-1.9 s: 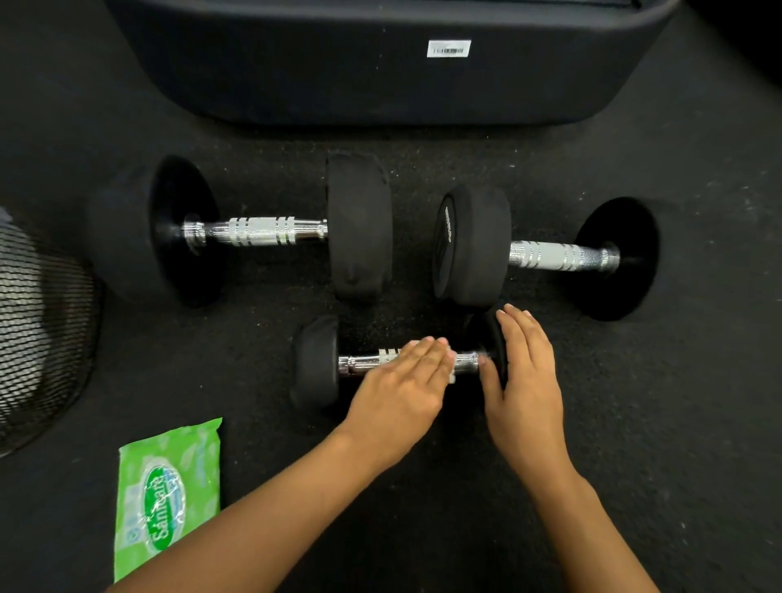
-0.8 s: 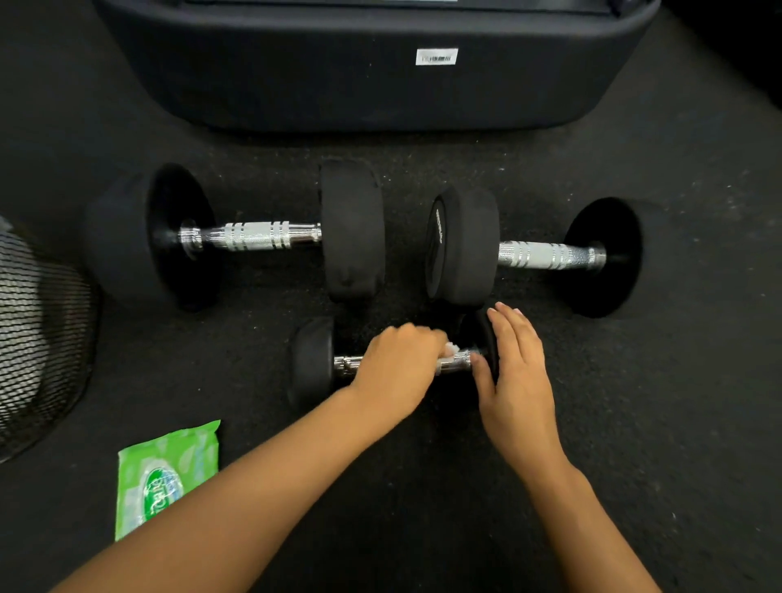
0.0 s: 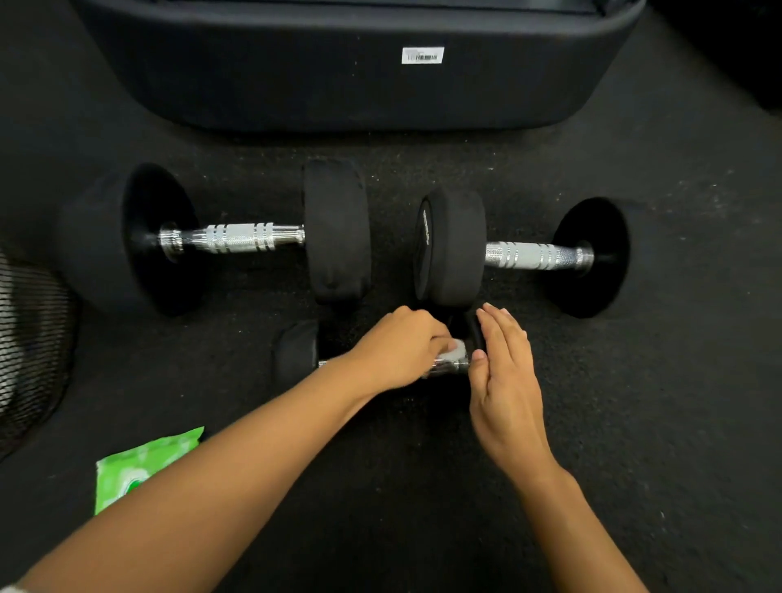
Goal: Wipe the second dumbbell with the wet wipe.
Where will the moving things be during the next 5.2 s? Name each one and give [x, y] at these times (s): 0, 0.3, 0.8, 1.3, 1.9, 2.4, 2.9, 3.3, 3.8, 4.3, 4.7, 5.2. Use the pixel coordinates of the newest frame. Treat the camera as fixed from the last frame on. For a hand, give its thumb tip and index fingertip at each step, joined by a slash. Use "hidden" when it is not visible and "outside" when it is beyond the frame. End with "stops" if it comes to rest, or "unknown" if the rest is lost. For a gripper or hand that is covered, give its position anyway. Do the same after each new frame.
white wet wipe: [453, 351] [459, 361] [462, 366] [462, 358] [456, 346] [456, 343] [463, 362] [456, 366] [458, 354] [465, 356] [461, 356] [457, 357]
left hand: [451, 339]/[447, 355] [454, 359]/[455, 355] [448, 364]/[455, 350] [457, 358]/[458, 354] [455, 337]/[442, 354] [457, 335]/[440, 359] [449, 365]/[455, 354] [434, 371]/[450, 351] [450, 341]/[444, 350] [444, 348]/[446, 345] [456, 360]/[455, 355] [446, 352]/[450, 355]

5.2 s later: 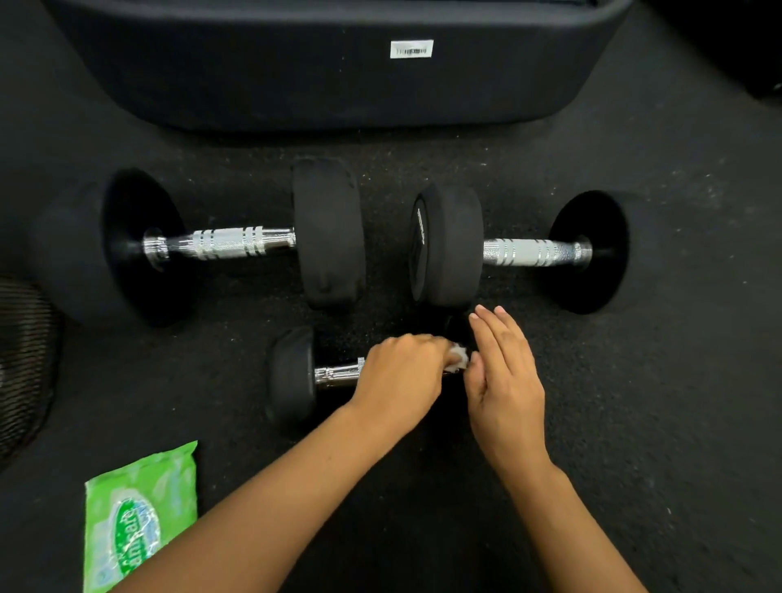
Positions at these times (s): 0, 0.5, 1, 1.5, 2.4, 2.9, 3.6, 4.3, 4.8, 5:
white wet wipe: [457, 358] [455, 360] [454, 363] [370, 377] [356, 373] [334, 372] [336, 358] [333, 390] [329, 366] [368, 360]
left hand: [446, 354]/[450, 356] [449, 367]/[450, 366] [441, 373]/[448, 347] [386, 405]/[385, 326] [330, 422]/[311, 333] [329, 430]/[313, 335] [327, 431]/[312, 332] [333, 426]/[312, 328] stops
right hand: [480, 345]/[478, 311] [479, 344]/[476, 312] [477, 347]/[474, 311] [384, 378]/[380, 373] [379, 383]/[358, 349] [341, 381]/[329, 372] [337, 352]/[344, 368] [351, 393]/[336, 362] [337, 370]/[332, 368] [387, 361]/[371, 363]

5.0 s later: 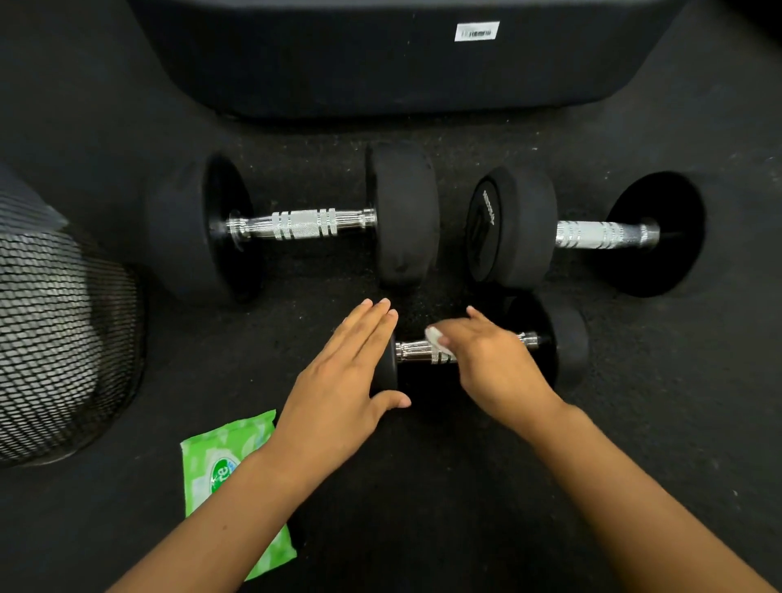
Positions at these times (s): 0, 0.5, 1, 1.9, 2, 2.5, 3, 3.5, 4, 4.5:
white wet wipe: [436, 339] [399, 350] [431, 339] [441, 341] [427, 346] [438, 345] [402, 358] [440, 337] [478, 345] [497, 344]
left hand: [411, 396]/[396, 302] [406, 400]/[391, 306] [405, 398]/[390, 306] [408, 398]/[394, 310] [410, 399]/[398, 311] [409, 397]/[402, 306] [410, 398]/[405, 307] [409, 397]/[404, 307] [497, 360]/[502, 313] [487, 360]/[493, 335]
right hand: [455, 340]/[439, 341] [410, 375]/[402, 337] [452, 348]/[425, 330] [463, 347]/[439, 324] [447, 355]/[427, 332] [475, 355]/[446, 326] [423, 374]/[406, 343] [466, 346]/[437, 324] [501, 334]/[494, 326] [537, 334]/[561, 285]

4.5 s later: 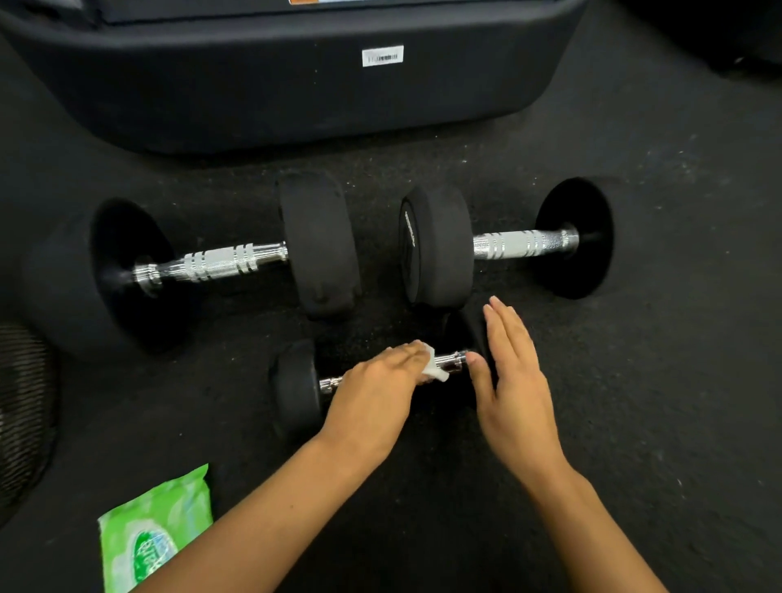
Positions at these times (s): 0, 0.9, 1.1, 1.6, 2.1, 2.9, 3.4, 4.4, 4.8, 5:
white wet wipe: [433, 364] [450, 363] [458, 356] [455, 349] [465, 364] [463, 361] [441, 367] [458, 361] [457, 363] [435, 367]
left hand: [423, 382]/[429, 356] [439, 402]/[446, 363] [461, 358]/[459, 355] [466, 345]/[441, 363] [446, 374]/[453, 347] [447, 373]/[445, 363] [426, 378]/[429, 358] [447, 371]/[452, 356] [449, 379]/[449, 352] [436, 384]/[434, 351]

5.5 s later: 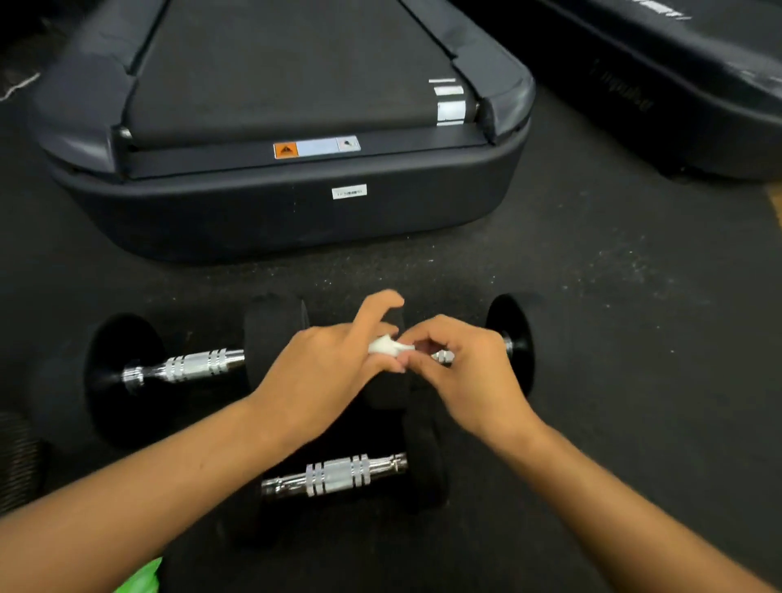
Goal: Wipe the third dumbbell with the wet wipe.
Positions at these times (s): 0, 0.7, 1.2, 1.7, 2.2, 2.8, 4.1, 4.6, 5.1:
white wet wipe: [389, 347] [411, 357] [416, 350] [415, 350] [412, 345] [413, 347] [417, 366] [416, 365] [410, 342]
left hand: [413, 364]/[401, 295] [413, 364]/[399, 311] [414, 362]/[407, 311] stops
right hand: [399, 358]/[397, 347] [424, 367]/[412, 346] [426, 359]/[413, 348] [426, 356]/[410, 341] [425, 348]/[407, 347] [422, 343]/[409, 345] [432, 364]/[414, 346] [431, 366]/[415, 346] [410, 334]/[410, 344]

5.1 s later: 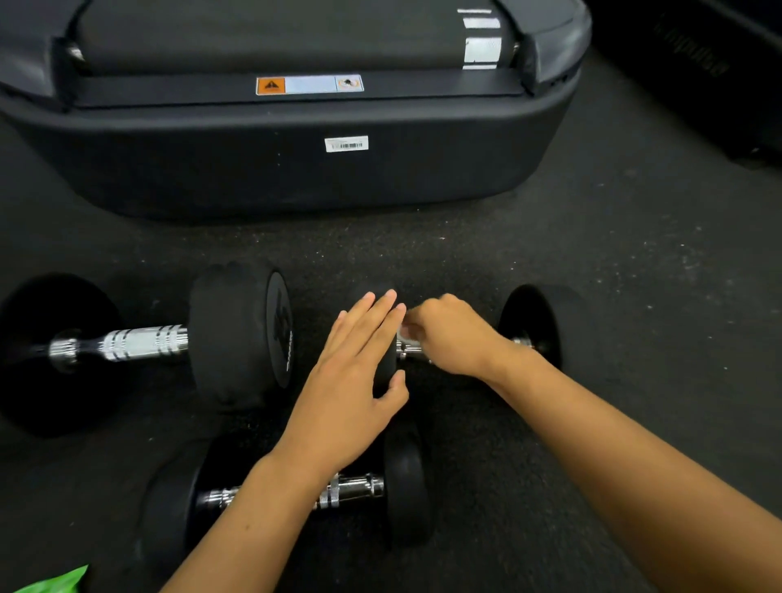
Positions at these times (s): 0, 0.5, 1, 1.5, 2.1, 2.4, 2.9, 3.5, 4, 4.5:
white wet wipe: [406, 335] [404, 339] [401, 344] [400, 347] [414, 343] [429, 328] [426, 326] [410, 356] [437, 353] [405, 342]
right hand: [406, 325]/[406, 337] [404, 326]/[411, 343] [412, 351]/[402, 337] [423, 360]/[406, 333] [426, 345]/[417, 342] [434, 323]/[435, 346] [431, 316]/[429, 334] [432, 364]/[418, 334] [461, 359]/[440, 340] [419, 345]/[408, 340]

